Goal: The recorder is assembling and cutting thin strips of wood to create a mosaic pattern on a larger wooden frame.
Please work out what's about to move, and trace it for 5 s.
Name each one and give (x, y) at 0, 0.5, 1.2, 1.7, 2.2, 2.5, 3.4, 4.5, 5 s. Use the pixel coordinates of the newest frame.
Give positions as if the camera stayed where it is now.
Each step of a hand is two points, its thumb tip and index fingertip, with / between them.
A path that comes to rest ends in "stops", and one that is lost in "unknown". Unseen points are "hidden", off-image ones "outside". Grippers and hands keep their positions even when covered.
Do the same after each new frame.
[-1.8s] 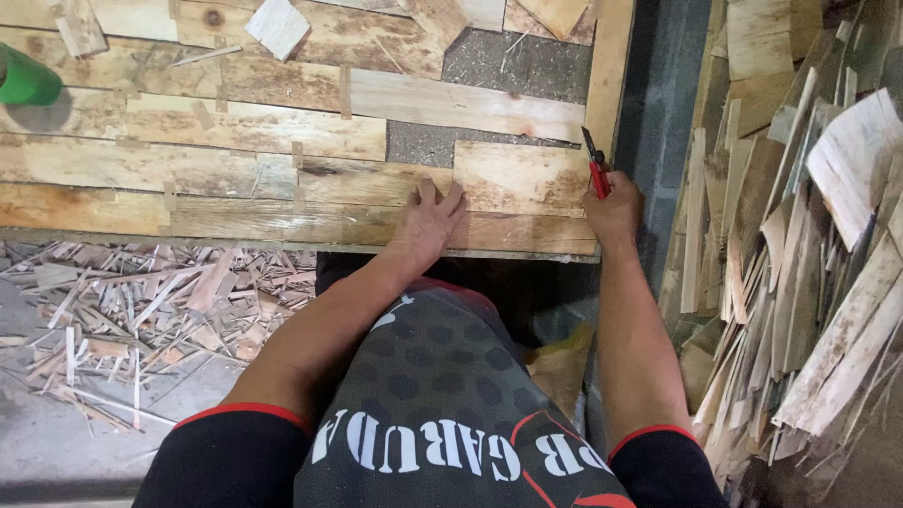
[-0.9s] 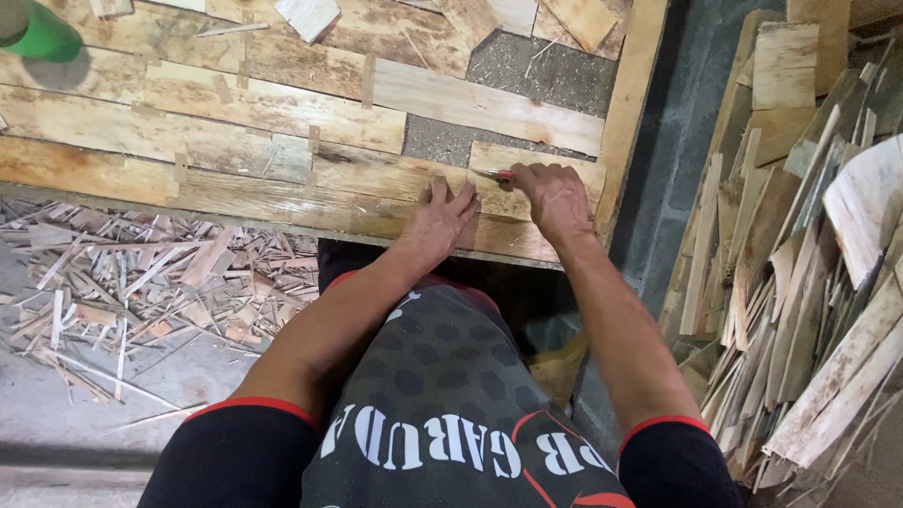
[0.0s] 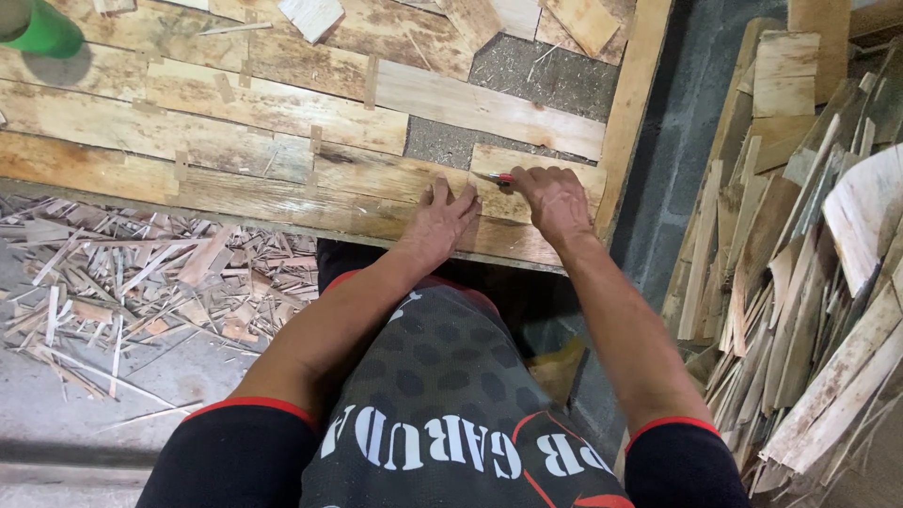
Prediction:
red utility knife: (502, 179) (505, 179) (509, 170) (411, 119) (217, 95) (201, 78) (191, 71) (225, 89) (229, 104)
short speckled wood veneer piece: (525, 188) (534, 176) (519, 184) (422, 168) (251, 154) (228, 135) (221, 107) (234, 109) (234, 109)
left hand: (456, 230)/(478, 199) (458, 228)/(479, 197) (476, 197)/(471, 194) (370, 134)/(377, 134) (196, 100)/(198, 101) (158, 79)/(159, 68) (284, 179)/(232, 120) (286, 176)/(233, 112) (286, 175)/(232, 112)
right hand: (530, 190)/(519, 179) (522, 190)/(521, 184) (532, 178)/(521, 169) (431, 136)/(423, 104) (220, 111)/(225, 92) (206, 92)/(206, 72) (214, 97)/(199, 70) (248, 105)/(236, 94) (254, 126)/(239, 107)

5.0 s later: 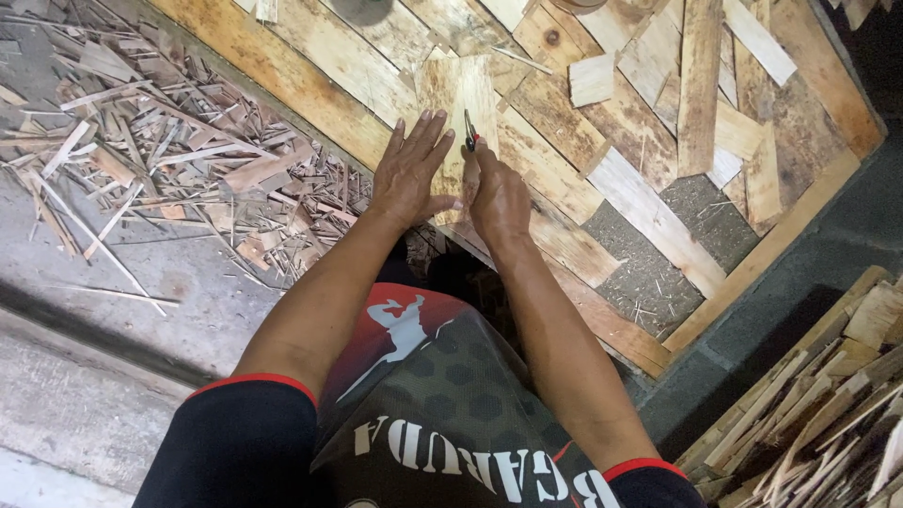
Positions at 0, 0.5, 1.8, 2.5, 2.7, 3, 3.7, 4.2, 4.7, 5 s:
red utility knife: (470, 137) (473, 153) (480, 194) (478, 209) (480, 213) (480, 236) (509, 217) (504, 221) (602, 207) (526, 214)
short speckled wood veneer piece: (456, 130) (458, 132) (464, 140) (464, 141) (465, 142) (466, 144) (461, 143) (441, 137) (439, 152) (437, 159)
narrow pale wood veneer strip: hidden hidden hidden hidden hidden hidden (480, 144) (474, 162) (628, 124) (595, 114)
left hand: (457, 210)/(451, 130) (457, 211)/(454, 133) (460, 213)/(455, 136) (460, 214)/(453, 137) (460, 214)/(454, 138) (460, 214)/(455, 137) (455, 212)/(463, 142) (451, 215)/(459, 149) (449, 195)/(443, 146) (415, 116)/(428, 73)
right hand: (477, 168)/(477, 145) (482, 181)/(482, 161) (492, 230)/(490, 196) (492, 245)/(483, 218) (493, 255)/(489, 220) (493, 272)/(480, 243) (495, 234)/(509, 223) (487, 236)/(491, 242) (586, 197)/(585, 200) (508, 228)/(517, 219)

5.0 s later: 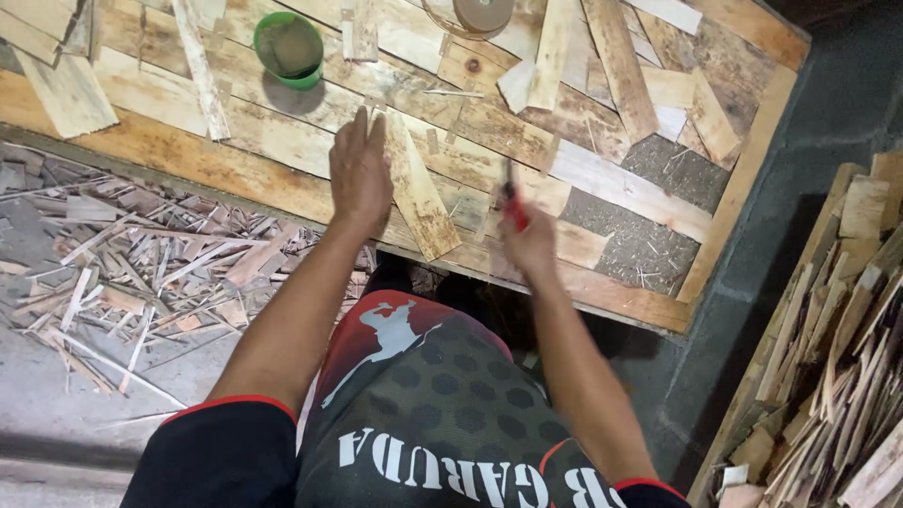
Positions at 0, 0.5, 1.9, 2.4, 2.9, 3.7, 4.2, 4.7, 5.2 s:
red utility knife: (512, 202) (476, 228) (686, 318) (680, 307) (669, 294) stops
short speckled wood veneer piece: (415, 186) (408, 182) (634, 290) (630, 284) (621, 283) (621, 280) (620, 281) (620, 281) (612, 277)
left hand: (380, 157)/(378, 118) (367, 127)/(366, 108) (565, 285)/(580, 262) (558, 286)/(591, 270) (559, 291)/(586, 271) (559, 287)/(584, 271) (561, 288)/(586, 271) (577, 291)/(585, 271) (622, 317)/(644, 302)
right hand: (500, 220)/(506, 209) (455, 244)/(460, 245) (670, 311)/(671, 310) (662, 301)/(665, 300) (652, 299)/(655, 305) (651, 296)/(653, 299) (650, 296)/(652, 301) (647, 297)/(654, 303) (651, 301)/(659, 304)

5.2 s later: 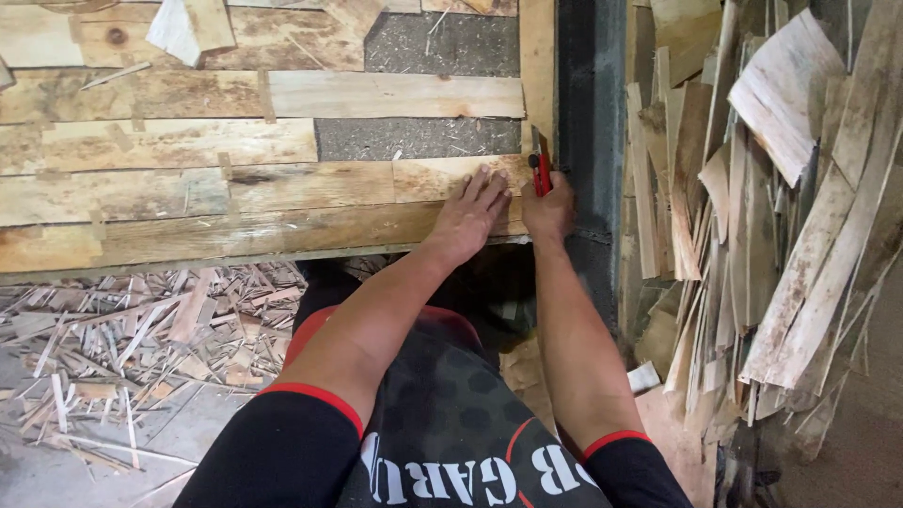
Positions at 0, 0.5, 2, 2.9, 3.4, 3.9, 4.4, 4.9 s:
red utility knife: (540, 165) (540, 189) (530, 189) (529, 211) (529, 221) (534, 226) (531, 186) (528, 184)
right hand: (521, 182)/(539, 181) (537, 209)/(553, 180) (536, 228)/(533, 186) (536, 252)/(533, 209) (535, 258)/(535, 218) (536, 260)/(541, 225) (535, 215)/(539, 186) (531, 214)/(536, 185)

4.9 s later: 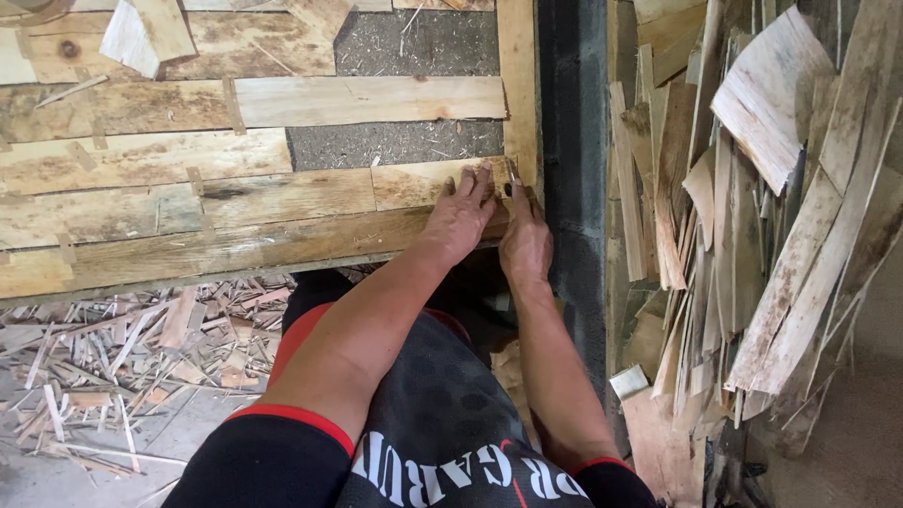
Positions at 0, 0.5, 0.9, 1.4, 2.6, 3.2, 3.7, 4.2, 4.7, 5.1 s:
red utility knife: (511, 181) (508, 185) (510, 208) (514, 219) (510, 180) (504, 182) (507, 199) (509, 202) (512, 204) (529, 213)
left hand: (468, 227)/(495, 195) (475, 223)/(497, 191) (478, 222)/(495, 191) (477, 223)/(495, 196) (471, 227)/(492, 199) (476, 221)/(493, 192) (479, 220)/(495, 191) (482, 215)/(494, 191) (470, 199)/(488, 183) (465, 200)/(472, 133)
right hand: (515, 212)/(518, 181) (524, 222)/(516, 184) (522, 246)/(513, 206) (525, 253)/(519, 221) (520, 209)/(519, 180) (515, 220)/(510, 181) (521, 238)/(512, 196) (523, 239)/(515, 205) (524, 237)/(521, 203) (532, 230)/(537, 202)

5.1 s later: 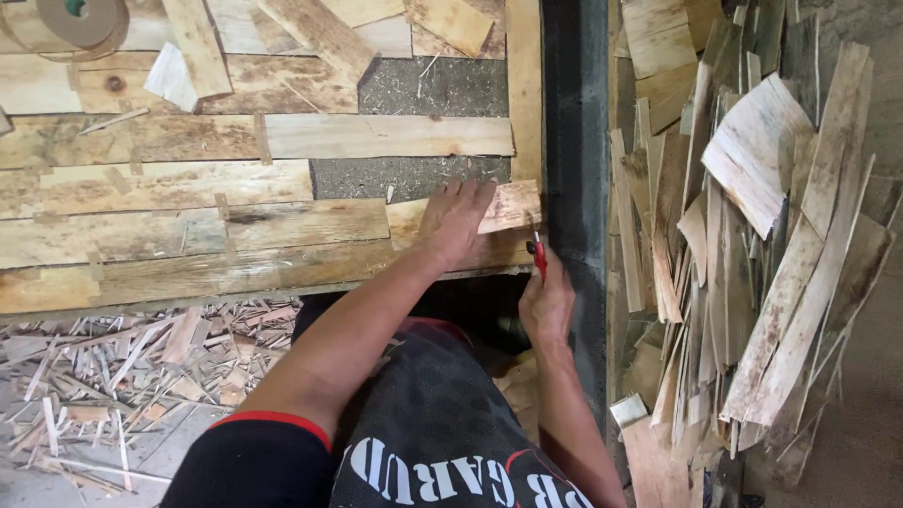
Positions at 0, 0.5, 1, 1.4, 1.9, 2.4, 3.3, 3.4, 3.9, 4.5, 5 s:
red utility knife: (538, 254) (443, 210) (348, 189) (310, 195) (301, 193) (314, 191) (334, 214) (334, 214) (358, 198) (382, 166) (428, 109)
short speckled wood veneer piece: (463, 214) (323, 215) (239, 239) (255, 252) (262, 255) (268, 268) (196, 262) (209, 267) (278, 276) (304, 280) (302, 281)
left hand: (477, 237)/(488, 177) (354, 232)/(328, 173) (279, 258)/(239, 193) (286, 263)/(265, 207) (296, 272)/(267, 215) (304, 285)/(271, 225) (249, 275)/(200, 202) (250, 275)/(218, 213) (308, 292)/(297, 239) (332, 296)/(323, 248) (332, 297)/(321, 247)
right hand: (540, 269)/(545, 244) (443, 222)/(447, 211) (365, 192)/(367, 188) (330, 189)/(331, 216) (329, 207)/(327, 225) (314, 221)/(344, 220) (311, 288)/(310, 279) (324, 249)/(316, 245) (378, 227)/(394, 206) (401, 201)/(410, 196) (445, 144)/(460, 121)

